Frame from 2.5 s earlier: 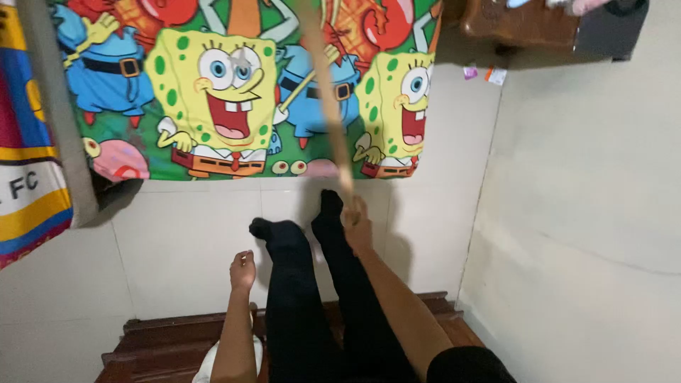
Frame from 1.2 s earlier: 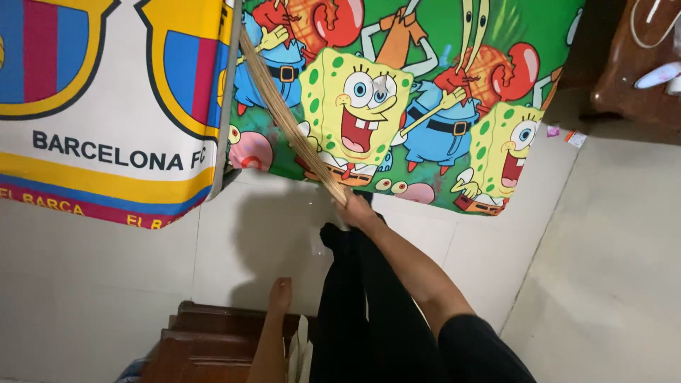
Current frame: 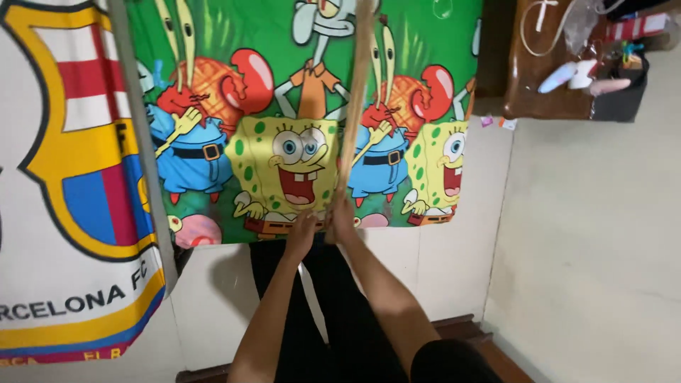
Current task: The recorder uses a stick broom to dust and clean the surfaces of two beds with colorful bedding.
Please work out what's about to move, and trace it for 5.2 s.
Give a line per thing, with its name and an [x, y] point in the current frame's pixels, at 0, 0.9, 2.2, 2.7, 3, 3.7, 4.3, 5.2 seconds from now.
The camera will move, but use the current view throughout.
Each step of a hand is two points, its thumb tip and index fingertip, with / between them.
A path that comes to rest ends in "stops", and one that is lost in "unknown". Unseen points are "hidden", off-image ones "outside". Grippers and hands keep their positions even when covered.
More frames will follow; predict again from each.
straw-colored stick broom: [353, 112] [451, 124] [341, 99] [355, 136] [414, 173] [414, 212] [394, 239] [439, 256]
left hand: [313, 213]/[315, 212] [263, 247]/[253, 250] [308, 201]/[305, 201] [345, 237]/[343, 232] [373, 256]/[369, 246] [335, 284]/[339, 285] [285, 310]/[282, 308] [364, 329]/[360, 323]
right hand: [339, 188]/[329, 199] [416, 173]/[439, 157] [363, 178]/[365, 170] [355, 232]/[363, 215] [361, 246]/[369, 237] [367, 278]/[377, 269] [378, 322]/[380, 312] [427, 327]/[437, 311]

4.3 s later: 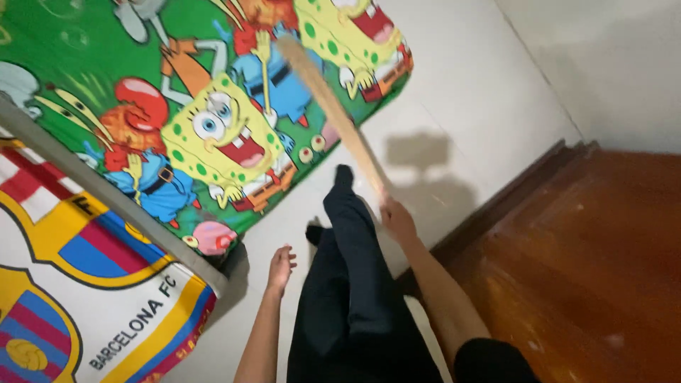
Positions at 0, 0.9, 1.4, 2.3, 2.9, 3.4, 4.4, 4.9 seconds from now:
straw-colored stick broom: [343, 123] [389, 102] [364, 91] [240, 221] [261, 234] [281, 226] [309, 144] [376, 61]
left hand: [287, 246]/[293, 247] [376, 222]/[376, 220] [370, 226]/[377, 226] [306, 275]/[316, 271] [307, 248]/[320, 242] [323, 258]/[334, 252] [264, 259]/[278, 250] [238, 142]/[254, 137]
right hand: [383, 207]/[383, 198] [432, 180]/[433, 157] [405, 165]/[413, 177] [314, 223]/[320, 210] [336, 234]/[342, 226] [359, 232]/[366, 223] [372, 205]/[377, 183] [421, 135]/[422, 109]

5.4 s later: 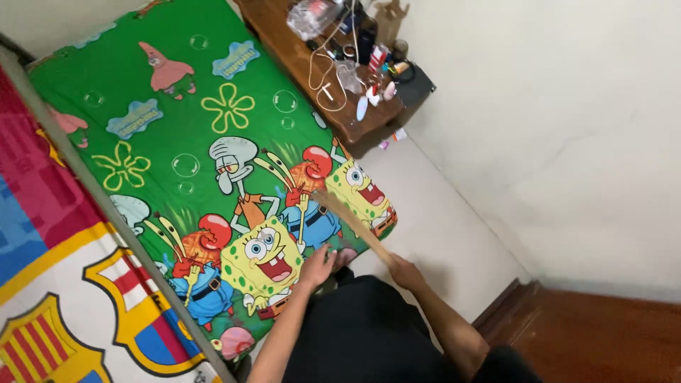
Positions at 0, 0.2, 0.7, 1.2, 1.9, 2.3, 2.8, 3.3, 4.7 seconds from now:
straw-colored stick broom: [360, 229] [328, 219] [244, 198] [239, 180] [258, 169] [267, 157] [243, 160] [161, 117] outside
left hand: [336, 255]/[331, 249] [325, 254]/[321, 252] [272, 229]/[272, 225] [263, 226]/[272, 227] [303, 209]/[306, 219] [318, 201]/[321, 212] [305, 205]/[306, 215] [233, 161]/[236, 166] outside
right hand: [390, 262]/[387, 253] [363, 265]/[359, 251] [287, 269]/[297, 243] [273, 272]/[277, 275] [319, 233]/[319, 245] [337, 222]/[337, 233] [322, 233]/[318, 234] [236, 176]/[240, 189] outside

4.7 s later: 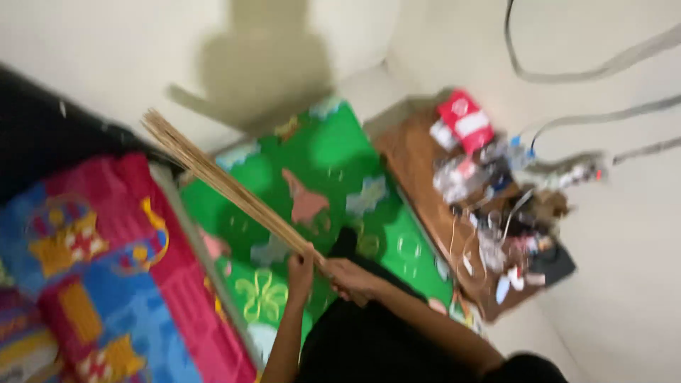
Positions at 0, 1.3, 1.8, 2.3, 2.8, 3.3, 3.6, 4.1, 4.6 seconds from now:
straw-colored stick broom: [255, 210] [377, 142] [373, 74] [368, 143] [369, 182] [303, 191] [300, 171] [269, 144] [275, 133]
left hand: [310, 246]/[317, 256] [334, 118]/[329, 127] [340, 85]/[357, 83] [349, 124]/[351, 132] [352, 147]/[355, 155] [355, 153]/[355, 156] [366, 139]/[363, 141] [365, 121]/[365, 121] [344, 93]/[347, 106]
right hand: [324, 264]/[327, 278] [379, 180]/[384, 200] [331, 126]/[321, 139] [314, 156]/[297, 164] [310, 148]/[304, 144] [291, 142]/[288, 140] [301, 133]/[297, 133] [292, 113]/[293, 111] [304, 102]/[304, 101]

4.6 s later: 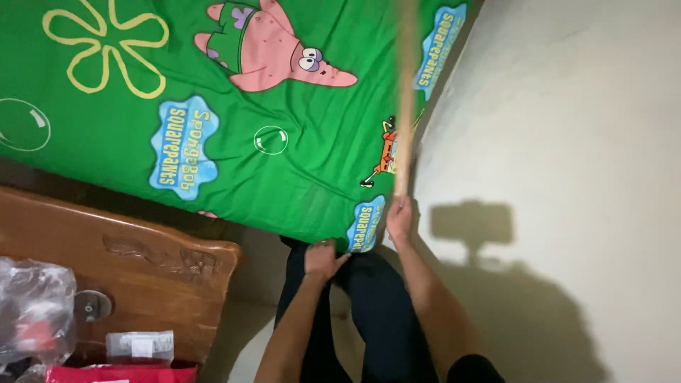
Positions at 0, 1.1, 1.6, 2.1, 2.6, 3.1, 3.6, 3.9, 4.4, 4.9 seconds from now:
straw-colored stick broom: [405, 96] [347, 92] [347, 92] [347, 92] [347, 92] [347, 92] [321, 87] [389, 73] [306, 54] [189, 111]
left hand: [347, 256]/[330, 242] [331, 244]/[323, 253] [297, 230]/[296, 243] [293, 234]/[302, 236] [298, 249]/[311, 252] [313, 253]/[319, 255] [296, 240]/[303, 238] [296, 247]/[301, 243] [299, 248]/[306, 251] [290, 244]/[301, 256]
right hand: [394, 195]/[395, 197] [382, 160]/[387, 164] [397, 180]/[394, 191] [391, 195]/[388, 202] [387, 204]/[382, 209] [388, 219]/[384, 224] [320, 137]/[334, 117] [371, 116]/[386, 101] [328, 102]/[328, 78] [311, 151]/[299, 136]

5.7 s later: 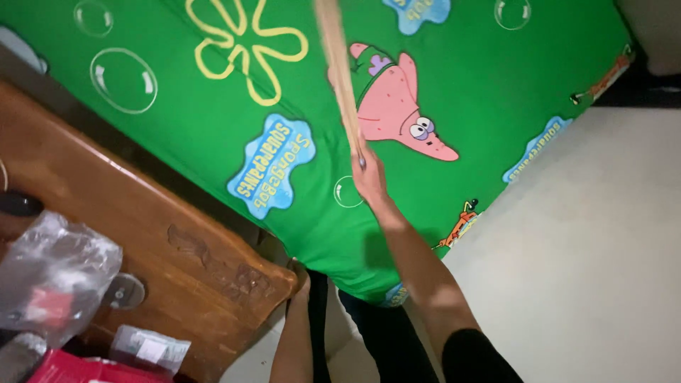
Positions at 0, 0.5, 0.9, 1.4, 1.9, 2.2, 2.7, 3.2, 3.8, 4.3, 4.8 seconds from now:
straw-colored stick broom: [338, 69] [250, 59] [205, 31] [197, 31] [193, 40] outside outside [108, 24] [101, 16] outside outside
left hand: [291, 258]/[296, 255] [334, 275]/[336, 288] [273, 170]/[274, 161] [243, 133]/[232, 133] [235, 144]/[222, 146] [242, 147]/[227, 151] [249, 151]/[233, 153] [253, 151]/[236, 152] [252, 152]/[234, 154] [260, 154]/[241, 155] [261, 163]/[241, 152]
right hand: [350, 153]/[355, 133] [294, 148]/[296, 125] [306, 147]/[307, 126] [305, 139]/[301, 117] [293, 137]/[289, 115] [286, 95]/[291, 72] [247, 71]/[241, 45] [239, 119]/[229, 96] [236, 104]/[224, 82] [150, 59]/[141, 32] [145, 44]/[133, 13]

